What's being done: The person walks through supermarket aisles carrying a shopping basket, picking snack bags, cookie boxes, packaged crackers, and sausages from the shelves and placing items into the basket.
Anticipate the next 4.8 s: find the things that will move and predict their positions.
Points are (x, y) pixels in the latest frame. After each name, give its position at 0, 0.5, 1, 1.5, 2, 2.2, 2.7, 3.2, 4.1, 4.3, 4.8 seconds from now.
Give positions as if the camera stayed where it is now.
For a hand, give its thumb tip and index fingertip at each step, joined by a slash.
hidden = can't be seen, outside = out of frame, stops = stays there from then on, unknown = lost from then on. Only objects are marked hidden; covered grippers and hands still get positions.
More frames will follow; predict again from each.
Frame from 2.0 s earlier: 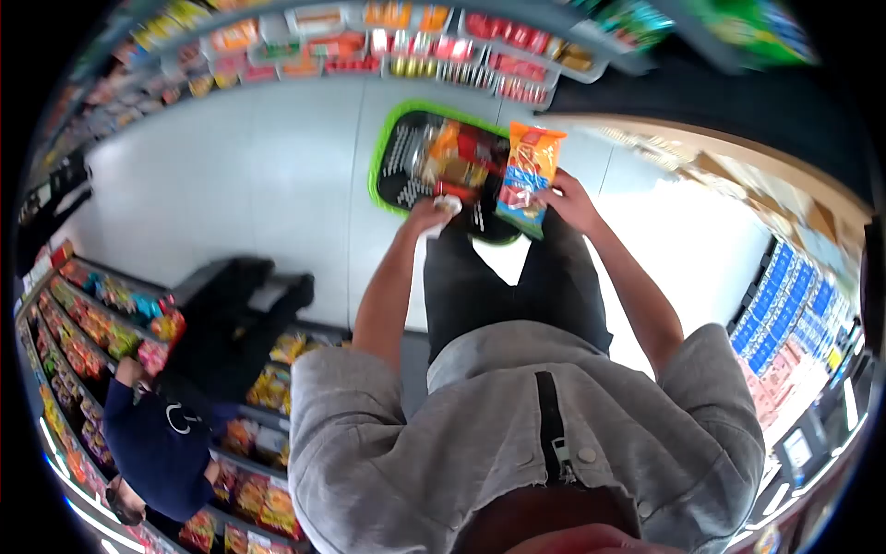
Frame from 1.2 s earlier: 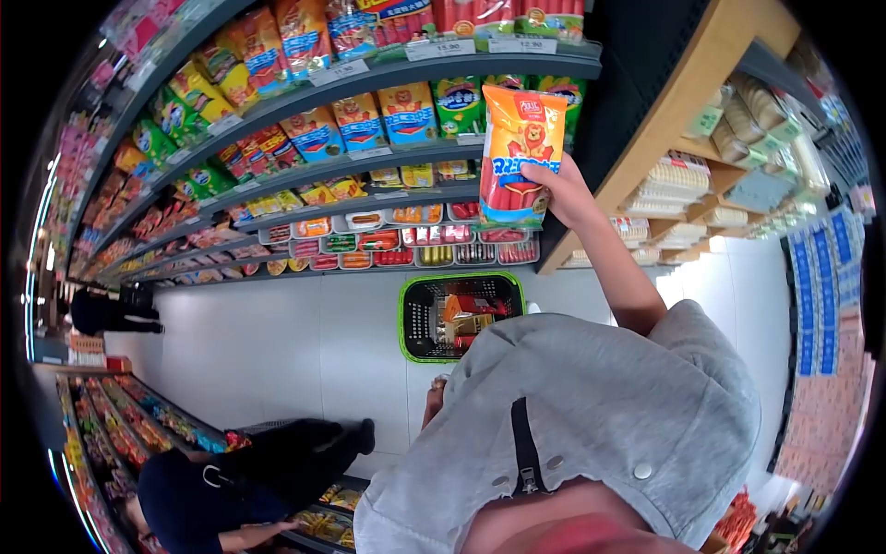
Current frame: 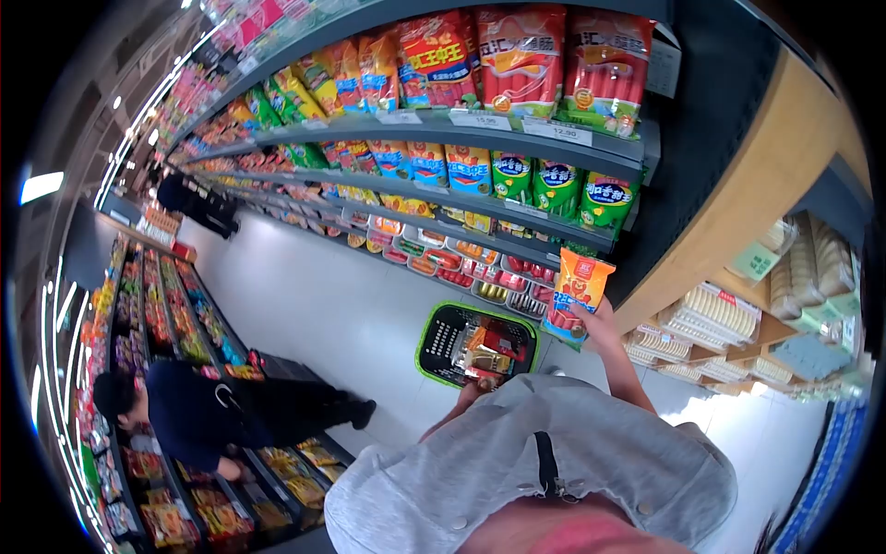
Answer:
orange and blue sausage bag: (576, 296) (548, 280) (516, 296) (432, 244) (341, 82) (338, 97) (387, 91) (380, 106) hidden hidden hidden
small white and orange sausage packet: (486, 384) (474, 387) (462, 382) (415, 402) (405, 403) (410, 409) (404, 397) (415, 362) (483, 312) (492, 301) (484, 300)
left hand: (494, 391)/(485, 382) (481, 395)/(473, 387) (466, 390)/(460, 384) (423, 406)/(422, 407) (411, 404)/(411, 406) (415, 409)/(415, 412) (410, 400)/(409, 403) (420, 367)/(420, 358) (443, 375)/(436, 365) (431, 457)/(424, 451) (440, 474)/(439, 471)
right hand: (574, 304)/(579, 291) (546, 296)/(551, 281) (515, 305)/(521, 295) (434, 246)/(443, 229) (351, 80)/(362, 34) (357, 81)/(341, 38) (412, 103)/(387, 59) (369, 163)/(362, 144) (498, 309)/(497, 309) (503, 308)/(502, 300) (491, 297)/(490, 295)

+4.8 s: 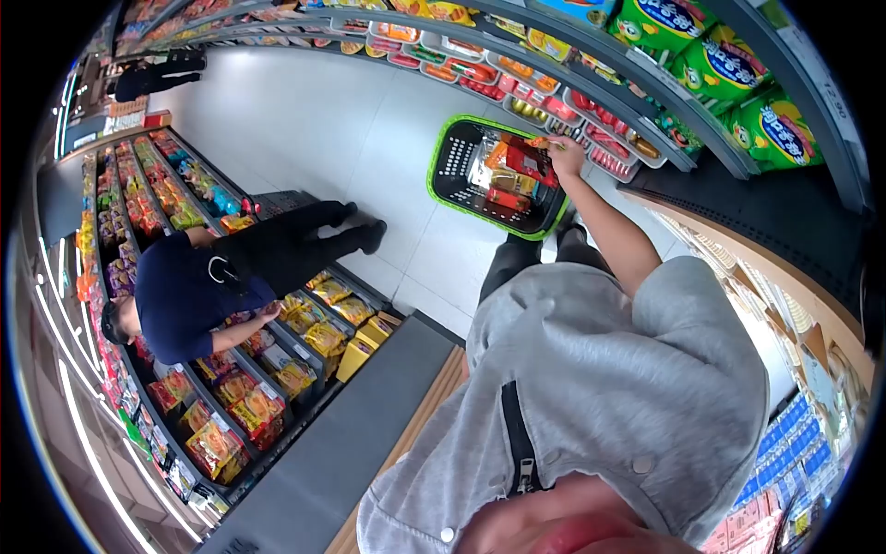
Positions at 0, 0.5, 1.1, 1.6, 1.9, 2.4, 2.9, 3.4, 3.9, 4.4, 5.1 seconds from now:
teal snack bag: hidden hidden hidden hidden (531, 196) (526, 193) (519, 192) (491, 167) (627, 198) (613, 169) (585, 165)
left hand: (473, 344)/(470, 338) (438, 364)/(443, 365) (457, 306)/(459, 302) (493, 288)/(486, 273) (493, 287)/(487, 274) (491, 285)/(487, 274) (491, 278)/(487, 270) (512, 179)/(504, 167) (618, 224)/(601, 174) (590, 185)/(584, 148) (486, 197)/(491, 195)
right hand: (551, 141)/(549, 138) (533, 102)/(542, 84) (532, 214)/(534, 213) (521, 204)/(523, 204) (537, 201)/(541, 197) (532, 189)/(531, 190) (521, 204)/(532, 211) (519, 230)/(526, 205) (644, 251)/(645, 197) (614, 204)/(615, 160) (590, 162)/(591, 157)

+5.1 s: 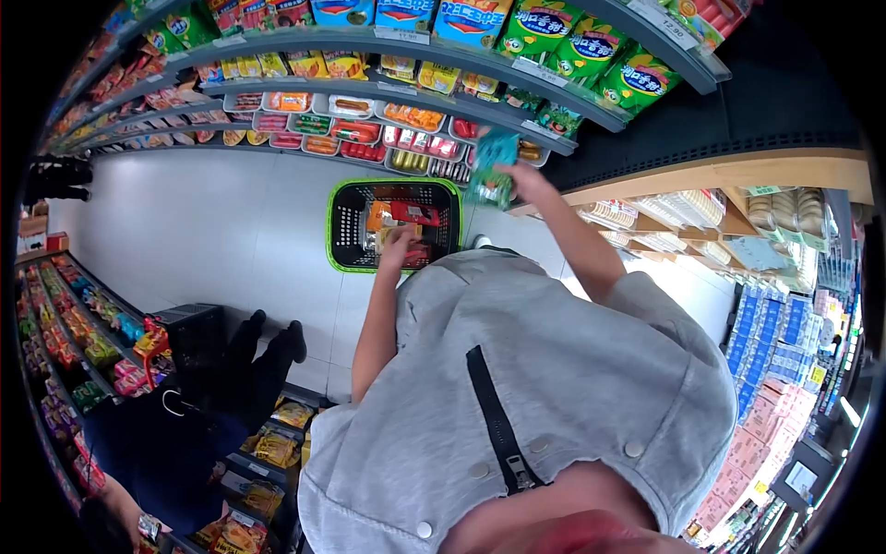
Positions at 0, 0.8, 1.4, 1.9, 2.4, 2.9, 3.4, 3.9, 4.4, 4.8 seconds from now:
teal snack bag: (493, 168) (532, 108) (521, 105) stops
clear plastic cracker box: (369, 225) (369, 225) (369, 225) (369, 225) (369, 225) (369, 225) (386, 212) (406, 218) (423, 233) (432, 246)
orange snack pouch: (379, 215) (379, 215) (379, 215) (379, 215) (379, 215) (378, 208) (430, 209) stops
left hand: (411, 228)/(412, 227) (364, 335)/(365, 334) (382, 338)/(383, 338) (382, 258)/(382, 261) (397, 220)/(390, 229) (387, 226)/(363, 221) (396, 224)/(379, 220) (407, 232)/(404, 232) (433, 250)/(434, 245) (441, 260)/(441, 255)
right hand: (495, 166)/(492, 164) (532, 104)/(552, 102) (487, 224)/(490, 217) (464, 284)/(483, 264) (493, 276)/(506, 263) (496, 279)/(506, 264) (494, 278)/(504, 263) (491, 281)/(500, 266) (487, 283)/(497, 268) (485, 278)/(491, 263)

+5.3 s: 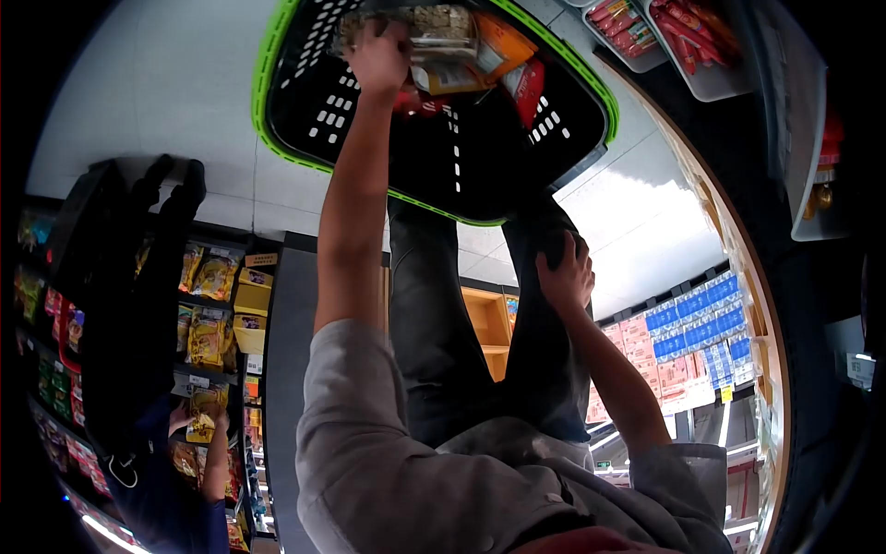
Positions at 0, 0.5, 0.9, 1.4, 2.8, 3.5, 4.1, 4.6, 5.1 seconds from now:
black shopping basket with green rim: (435, 91) (435, 91) (435, 91) (435, 91) (435, 91) (435, 91) (381, 52) (469, 210) (552, 399)
clear plastic cracker box: (413, 33) (375, 29) stops
yellow cookie packet: (451, 76) (415, 43) (473, 57) (465, 52) stops
red-orange cookie box: (414, 102) (414, 102) (462, 88) (439, 101) (395, 40) stops
red sausage stick: (406, 59) (406, 59) (406, 59) (405, 59) outside hidden hidden hidden hidden
left hand: (407, 39)/(402, 39) (390, 53)/(357, 61) (439, 57)/(440, 59) (427, 74)/(410, 63) (414, 431)/(419, 403) (320, 299)/(321, 289) (239, 101)/(219, 106) (215, 249)/(221, 262) (571, 423)/(558, 418)
right hand: (544, 257)/(571, 233) (551, 256)/(578, 229) (548, 256)/(576, 227) (547, 262)/(578, 233) (600, 384)/(572, 375) (563, 273)/(570, 252) (560, 315)/(558, 310) (570, 325)/(567, 318) (609, 358)/(607, 348)

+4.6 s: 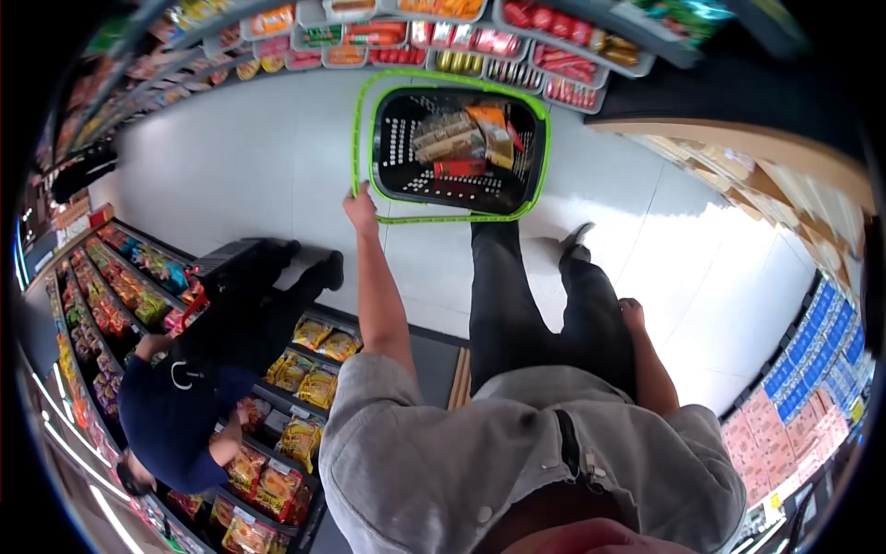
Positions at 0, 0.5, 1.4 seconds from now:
black shopping basket with green rim: (458, 148) (545, 243) (568, 338)
left hand: (366, 182)/(367, 190) (596, 299)/(586, 305) (587, 426)/(575, 424)
right hand: (622, 303)/(620, 302) (669, 320)/(666, 315) (651, 416)/(657, 411)

